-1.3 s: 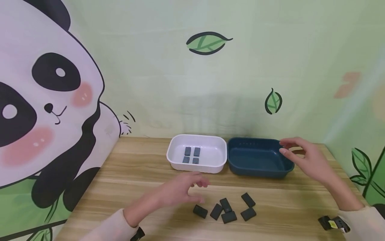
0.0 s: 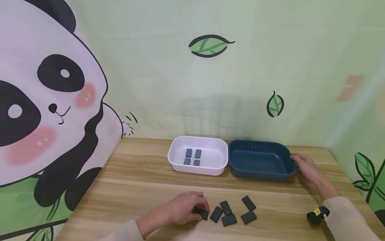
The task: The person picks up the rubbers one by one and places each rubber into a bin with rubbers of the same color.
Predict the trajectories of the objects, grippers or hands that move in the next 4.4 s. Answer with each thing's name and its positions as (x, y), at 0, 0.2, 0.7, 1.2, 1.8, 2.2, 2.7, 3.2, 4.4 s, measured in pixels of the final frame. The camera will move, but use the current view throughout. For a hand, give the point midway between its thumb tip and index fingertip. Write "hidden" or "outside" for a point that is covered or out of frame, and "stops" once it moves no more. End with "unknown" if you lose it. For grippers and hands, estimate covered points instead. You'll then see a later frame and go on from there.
black rectangular rubber: (202, 214) (201, 213) (202, 211) (204, 208) (233, 165) (243, 152) (249, 149) (246, 153) hidden
left hand: (202, 208) (202, 207) (202, 206) (202, 202) (230, 163) (238, 150) (245, 147) (242, 150) (240, 153)

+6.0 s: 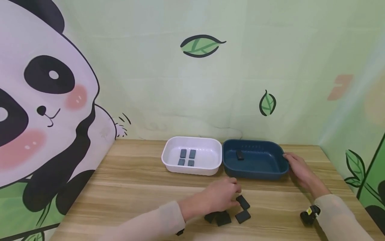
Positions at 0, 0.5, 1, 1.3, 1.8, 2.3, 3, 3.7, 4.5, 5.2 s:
black rectangular rubber: (243, 202) (243, 203) (242, 202) (239, 198) (244, 196) (248, 162) (250, 151) (248, 153) stops
left hand: (233, 193) (236, 197) (236, 195) (233, 192) (238, 189) (242, 160) (243, 150) stops

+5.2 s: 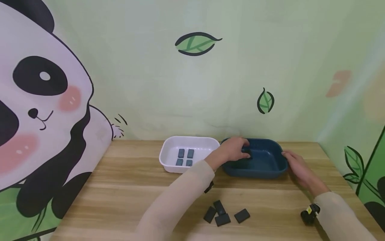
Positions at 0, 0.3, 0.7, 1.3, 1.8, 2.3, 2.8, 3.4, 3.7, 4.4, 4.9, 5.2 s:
black rectangular rubber: (242, 216) (242, 216) (242, 216) (242, 216) (243, 215) (241, 216) (246, 209) (257, 164) (257, 152) (256, 149) (256, 154) (257, 156)
left hand: (242, 149) (237, 155) (233, 187) (237, 209) (237, 209) (235, 208) (239, 201) (249, 161) (249, 150) (249, 146) (250, 151) (250, 152)

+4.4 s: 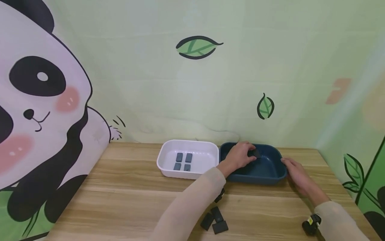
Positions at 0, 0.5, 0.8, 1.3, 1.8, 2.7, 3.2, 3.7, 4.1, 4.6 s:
left hand: (248, 151) (249, 155) (249, 156) (249, 156) (250, 153) (223, 180) (213, 204) (213, 206) (215, 208) (216, 205)

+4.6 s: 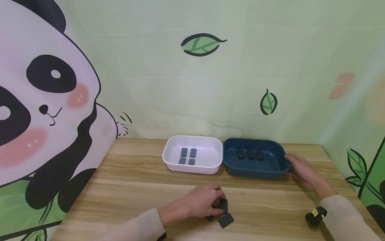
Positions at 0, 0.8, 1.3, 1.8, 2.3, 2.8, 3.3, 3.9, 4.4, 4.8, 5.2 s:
black rectangular rubber: (223, 206) (243, 160) (244, 159) (242, 162) stops
left hand: (220, 199) (237, 158) (237, 155) (236, 159) (235, 158) (236, 159) (236, 158) (235, 156) (216, 190) (211, 207) (210, 206)

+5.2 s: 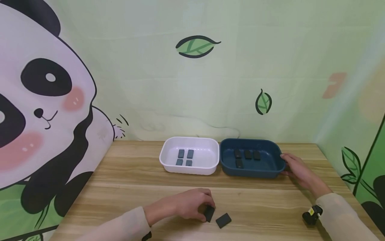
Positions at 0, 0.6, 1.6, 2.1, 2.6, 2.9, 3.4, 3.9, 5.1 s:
black rectangular rubber: (209, 213) (225, 195) (250, 157) (249, 160) (250, 163) stops
left hand: (207, 207) (221, 189) (244, 155) (243, 157) (244, 159) (244, 160) (244, 150) (236, 157) (222, 213)

